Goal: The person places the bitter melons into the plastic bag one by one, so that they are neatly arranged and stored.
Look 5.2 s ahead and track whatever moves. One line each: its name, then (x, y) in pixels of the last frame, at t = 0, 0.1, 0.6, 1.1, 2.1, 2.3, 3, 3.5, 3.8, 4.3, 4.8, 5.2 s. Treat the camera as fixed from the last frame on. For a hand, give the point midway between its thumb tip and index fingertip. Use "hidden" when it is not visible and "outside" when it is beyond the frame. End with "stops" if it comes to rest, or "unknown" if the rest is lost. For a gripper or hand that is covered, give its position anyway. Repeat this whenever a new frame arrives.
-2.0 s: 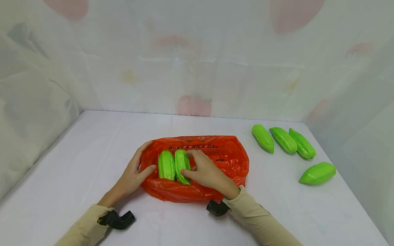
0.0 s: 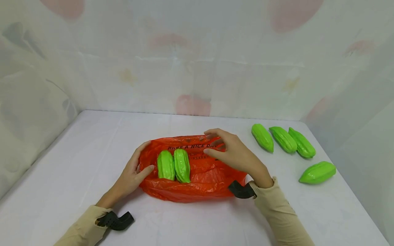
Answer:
right hand: (199, 143) (202, 142) (220, 131) (233, 125) (252, 127) (254, 128) (256, 134) (256, 135) stops

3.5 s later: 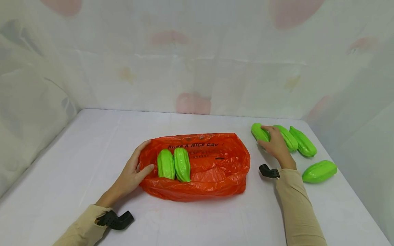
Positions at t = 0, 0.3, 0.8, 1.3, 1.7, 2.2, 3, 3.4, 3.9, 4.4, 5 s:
green bitter melon: (262, 136) (261, 137) (261, 137) (260, 137) (260, 137) (260, 136) (258, 134) (256, 132) (254, 130) (251, 129) (242, 130)
right hand: (257, 134) (257, 135) (255, 134) (254, 136) (254, 135) (254, 133) (252, 130) (250, 128) (247, 126) (244, 124) (236, 123)

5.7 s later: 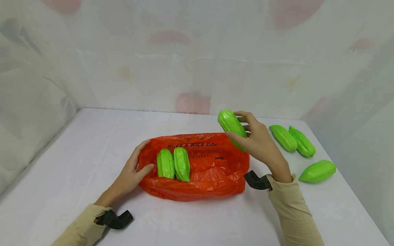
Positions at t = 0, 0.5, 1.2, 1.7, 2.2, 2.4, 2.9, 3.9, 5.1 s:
green bitter melon: (233, 130) (220, 137) (207, 147) (202, 155) (200, 159) (200, 160) (197, 162) stops
right hand: (226, 124) (212, 133) (200, 144) (195, 151) (193, 153) (193, 154) (193, 154) (191, 159) (197, 149)

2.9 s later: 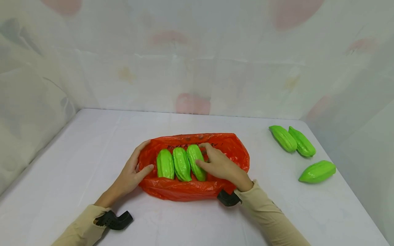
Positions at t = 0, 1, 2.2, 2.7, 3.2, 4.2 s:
right hand: (193, 154) (191, 159) (197, 150) (206, 142) (223, 141) (250, 151)

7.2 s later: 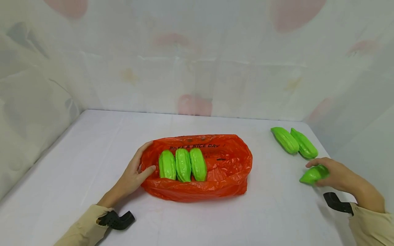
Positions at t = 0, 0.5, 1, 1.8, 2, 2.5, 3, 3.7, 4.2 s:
green bitter melon: (318, 174) (314, 174) (306, 174) (306, 175) (306, 175) (304, 174) (301, 174) (294, 171) (289, 167)
right hand: (311, 177) (302, 175) (293, 171) (298, 173) (300, 175) (296, 172) (293, 173) (286, 166) (281, 162)

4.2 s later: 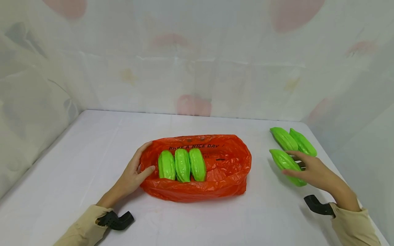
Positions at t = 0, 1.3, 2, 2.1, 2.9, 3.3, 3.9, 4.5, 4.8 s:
green bitter melon: (288, 167) (274, 161) (266, 148) (264, 147) (242, 141) (233, 143) (219, 152) (214, 158) (214, 162)
right hand: (280, 162) (267, 155) (260, 144) (258, 142) (236, 138) (226, 140) (212, 149) (209, 156) (209, 159)

